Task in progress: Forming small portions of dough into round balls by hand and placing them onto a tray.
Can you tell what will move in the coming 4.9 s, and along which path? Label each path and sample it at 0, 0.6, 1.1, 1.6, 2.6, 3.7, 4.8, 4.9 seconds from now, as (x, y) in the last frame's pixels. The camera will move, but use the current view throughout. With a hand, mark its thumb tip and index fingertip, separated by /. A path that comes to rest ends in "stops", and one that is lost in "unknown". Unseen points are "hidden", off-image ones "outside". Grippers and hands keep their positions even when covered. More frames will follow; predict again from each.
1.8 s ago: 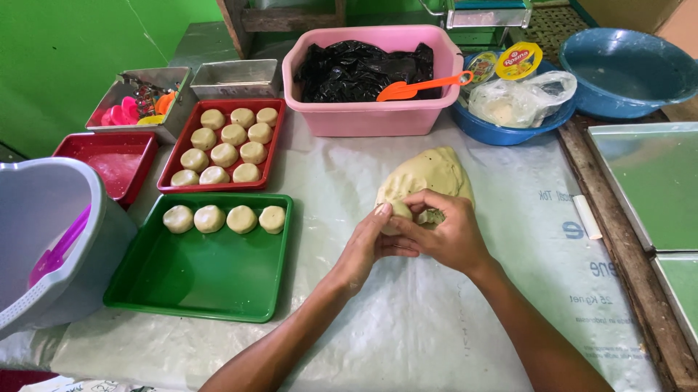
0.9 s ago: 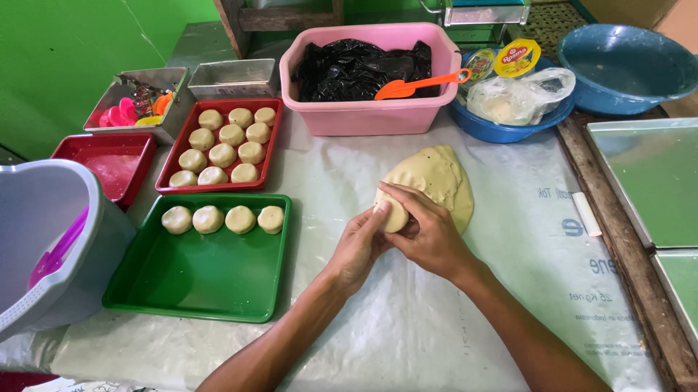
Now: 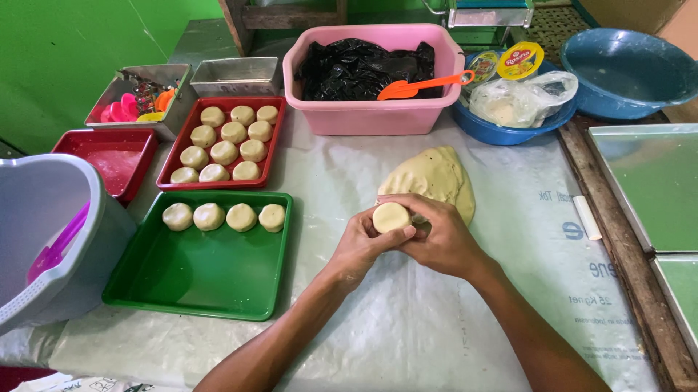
round flattened dough ball: (390, 219) (406, 222) (409, 228) (393, 216) (409, 232) (403, 223) (404, 230) (406, 231)
left hand: (420, 231)/(410, 219) (417, 231)/(414, 231) (418, 233)/(415, 234) (412, 218)/(410, 210) (424, 248)/(419, 240) (418, 231)/(420, 231) (415, 235)/(411, 239) (414, 233)/(414, 237)
right hand: (388, 238)/(384, 203) (387, 230)/(389, 209) (382, 235)/(386, 215) (394, 237)/(383, 189) (386, 238)/(387, 219) (387, 239)/(384, 202) (381, 246)/(390, 216) (382, 245)/(394, 215)

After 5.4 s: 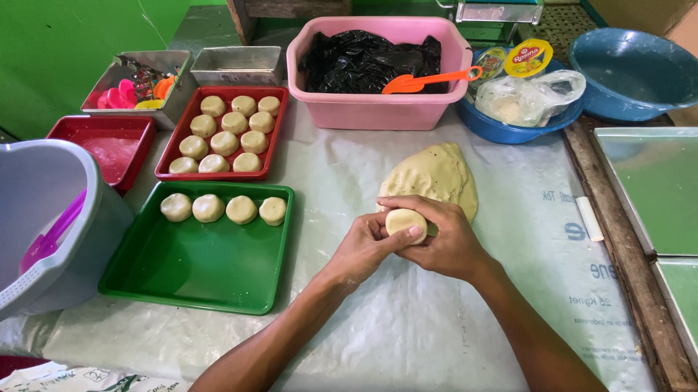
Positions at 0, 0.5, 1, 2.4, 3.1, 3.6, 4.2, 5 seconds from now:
round flattened dough ball: (406, 225) (400, 227) (399, 217) (400, 226) (392, 221) (392, 228) (389, 223) (388, 219)
left hand: (420, 230)/(418, 233) (420, 218)/(415, 234) (415, 218)/(414, 223) (419, 244)/(409, 238) (403, 216)/(403, 223) (403, 213)/(405, 227) (408, 221)/(404, 225) (404, 229)/(398, 210)
right hand: (386, 239)/(384, 205) (386, 242)/(383, 212) (389, 236)/(387, 201) (394, 236)/(383, 207) (392, 242)/(380, 197) (388, 248)/(378, 202) (389, 251)/(381, 196) (395, 241)/(377, 218)

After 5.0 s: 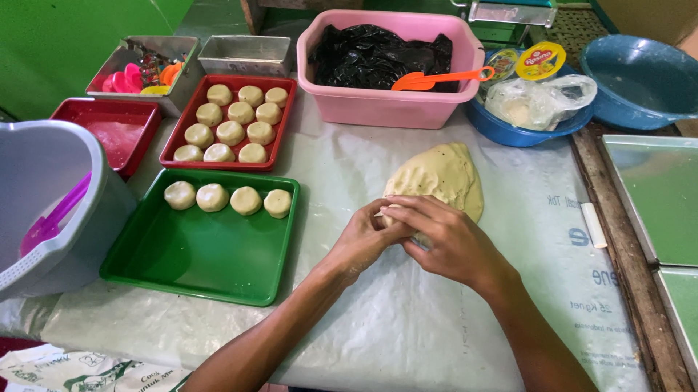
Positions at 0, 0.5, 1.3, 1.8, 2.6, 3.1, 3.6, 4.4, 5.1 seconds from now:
round flattened dough ball: (393, 216) (432, 181) (168, 234) (162, 232) (154, 224) stops
left hand: (411, 226)/(405, 207) (369, 193)/(391, 207) (375, 257)/(382, 254) (402, 270)/(404, 253) (393, 256)/(393, 245) (404, 213)/(404, 193) (437, 237)/(437, 190) (440, 243)/(432, 189) (479, 216)/(469, 151)
right hand: (401, 238)/(384, 214) (419, 191)/(421, 158) (124, 264)/(109, 237) (118, 258)/(109, 228) (378, 188)/(372, 160) (410, 208)/(438, 155) (436, 199)/(449, 158) (447, 191)/(433, 177) (478, 190)/(455, 184)

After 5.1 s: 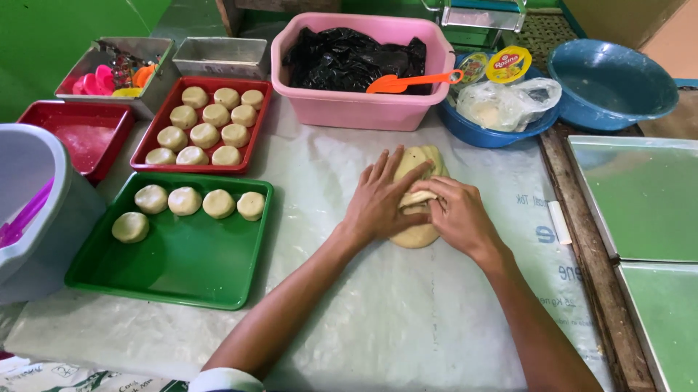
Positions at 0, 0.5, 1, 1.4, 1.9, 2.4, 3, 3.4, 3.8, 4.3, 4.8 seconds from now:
small lump of dough: (419, 198) (417, 201) (413, 197) (420, 197) (423, 200) (427, 203) (477, 210) (456, 207) (461, 209) (438, 201) (418, 208)
left hand: (434, 221)/(426, 162) (410, 209)/(421, 178) (404, 207)/(417, 182) (402, 203)/(412, 185) (404, 203)/(416, 184) (399, 203)/(418, 184) (407, 200)/(419, 185) (402, 199)/(419, 184) stops
right hand: (431, 198)/(410, 193) (418, 215)/(407, 181) (400, 203)/(411, 180) (405, 199)/(411, 182) (409, 198)/(414, 187) (413, 206)/(416, 196) (501, 174)/(479, 200) (460, 172)/(451, 179) (462, 158)/(454, 205) (400, 203)/(420, 194) (398, 200)/(416, 210)

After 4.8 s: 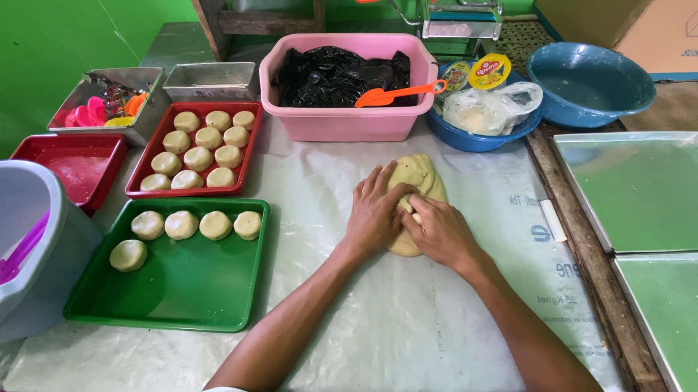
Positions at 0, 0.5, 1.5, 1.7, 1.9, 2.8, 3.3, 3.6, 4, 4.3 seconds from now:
small lump of dough: (418, 217) (416, 212) (455, 219) (457, 230) (458, 221) (375, 205) (350, 199) (362, 200) (361, 195) (376, 199)
left hand: (398, 211)/(414, 194) (397, 214)/(416, 195) (411, 212)/(418, 194) (414, 218)/(416, 173) (418, 207)/(409, 168) (390, 193)/(394, 169) (367, 168)/(372, 192) (387, 183)/(382, 194) (378, 192)/(372, 178) (396, 195)/(390, 178)
right hand: (397, 211)/(416, 219) (402, 206)/(417, 221) (449, 195)/(443, 182) (452, 208)/(451, 193) (460, 201)/(461, 190) (397, 210)/(405, 176) (394, 223)/(386, 196) (400, 210)/(393, 203) (405, 202)/(397, 196) (406, 203)/(420, 184)

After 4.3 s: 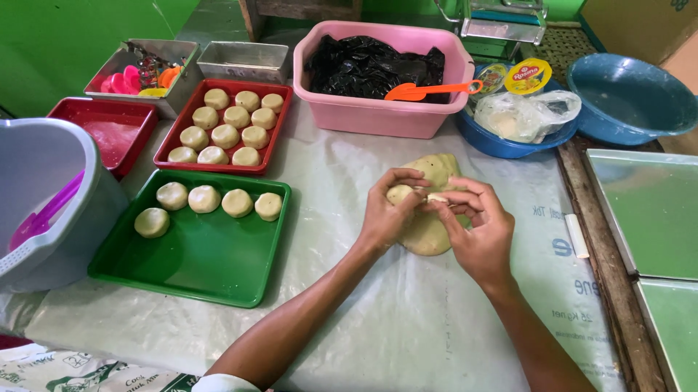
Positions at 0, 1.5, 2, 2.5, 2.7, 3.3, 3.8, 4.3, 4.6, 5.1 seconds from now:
small lump of dough: (400, 195) (396, 205) (445, 204) (506, 194) (453, 196) (389, 224) (378, 221) (359, 207) (375, 216) (386, 227)
left hand: (422, 193)/(417, 174) (406, 179)/(397, 213) (412, 178)/(444, 171) (407, 190)/(408, 187) (384, 179)/(396, 180) (370, 176)/(409, 173) (379, 191)/(402, 189) (383, 183)/(379, 211) (382, 185)/(377, 225) (367, 188)/(424, 200)
right hand: (434, 202)/(450, 183) (430, 209)/(427, 195) (422, 209)/(439, 175) (482, 170)/(466, 180) (431, 180)/(419, 186) (390, 207)/(372, 201) (370, 222)/(379, 177) (402, 211)/(406, 171) (377, 225)/(383, 190) (425, 198)/(413, 230)

